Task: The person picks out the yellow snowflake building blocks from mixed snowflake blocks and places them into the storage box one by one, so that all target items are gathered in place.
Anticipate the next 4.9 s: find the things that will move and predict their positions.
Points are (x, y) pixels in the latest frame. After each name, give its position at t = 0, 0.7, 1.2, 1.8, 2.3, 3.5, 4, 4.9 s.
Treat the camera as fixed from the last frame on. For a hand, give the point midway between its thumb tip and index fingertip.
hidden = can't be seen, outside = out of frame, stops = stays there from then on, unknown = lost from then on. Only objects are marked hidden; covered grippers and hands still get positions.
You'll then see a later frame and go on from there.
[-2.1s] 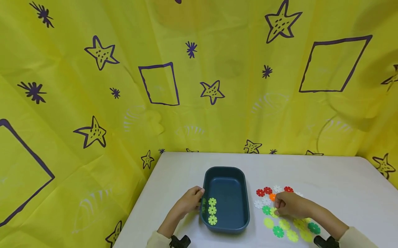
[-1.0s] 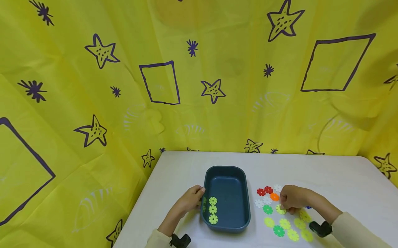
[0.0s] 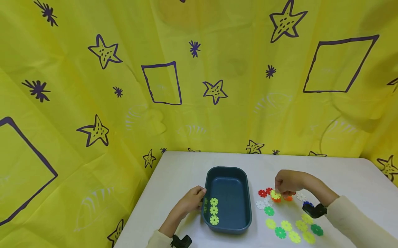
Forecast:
yellow snowflake block: (275, 194) (253, 180) (233, 181) (222, 187) (219, 190) (215, 194) stops
right hand: (282, 193) (258, 180) (238, 182) (226, 187) (223, 189) (221, 193) (223, 187) (271, 199)

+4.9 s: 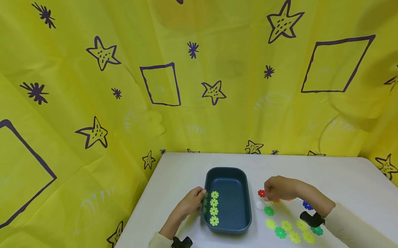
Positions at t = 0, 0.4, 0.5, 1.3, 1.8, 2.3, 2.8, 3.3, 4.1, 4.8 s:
yellow snowflake block: (271, 224) (271, 224) (271, 224) (270, 223) (270, 223) (270, 223) (270, 223) (265, 189) (228, 183) (220, 187)
right hand: (271, 199) (274, 223) (273, 225) (272, 225) (272, 221) unknown

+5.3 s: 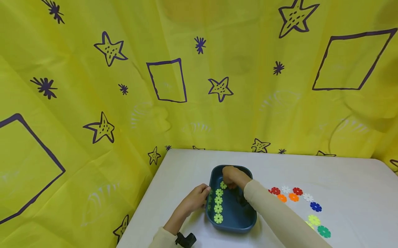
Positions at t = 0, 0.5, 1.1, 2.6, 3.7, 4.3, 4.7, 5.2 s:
right hand: (230, 182) (228, 183) (226, 185) (287, 198) (297, 226) (296, 221) stops

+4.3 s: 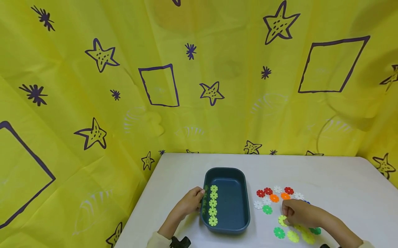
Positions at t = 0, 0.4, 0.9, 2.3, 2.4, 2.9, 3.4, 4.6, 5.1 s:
yellow snowflake block: (283, 220) (283, 218) (283, 220) (250, 194) (245, 195) (231, 207) (227, 217) (221, 222) (221, 223)
right hand: (288, 220) (288, 218) (288, 219) (256, 193) (252, 194) (236, 206) (230, 212) (227, 220) (235, 206)

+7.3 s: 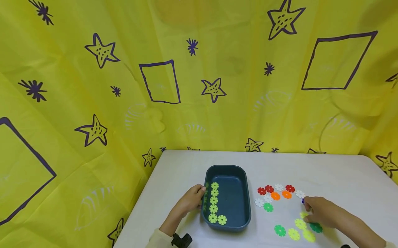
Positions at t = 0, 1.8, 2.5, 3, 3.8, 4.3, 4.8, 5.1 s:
yellow snowflake block: (305, 216) hidden (261, 191) (239, 193) (224, 205) (222, 207) stops

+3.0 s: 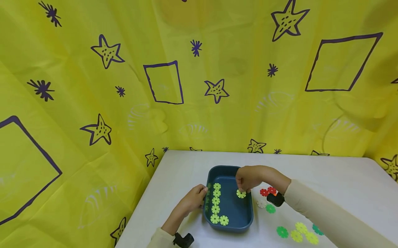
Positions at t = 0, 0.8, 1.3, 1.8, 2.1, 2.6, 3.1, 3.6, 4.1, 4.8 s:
yellow snowflake block: (241, 194) (226, 206) (225, 208) stops
right hand: (245, 193) (230, 205) (229, 207) (228, 208) (229, 208) (234, 197) (272, 184) (299, 205) unknown

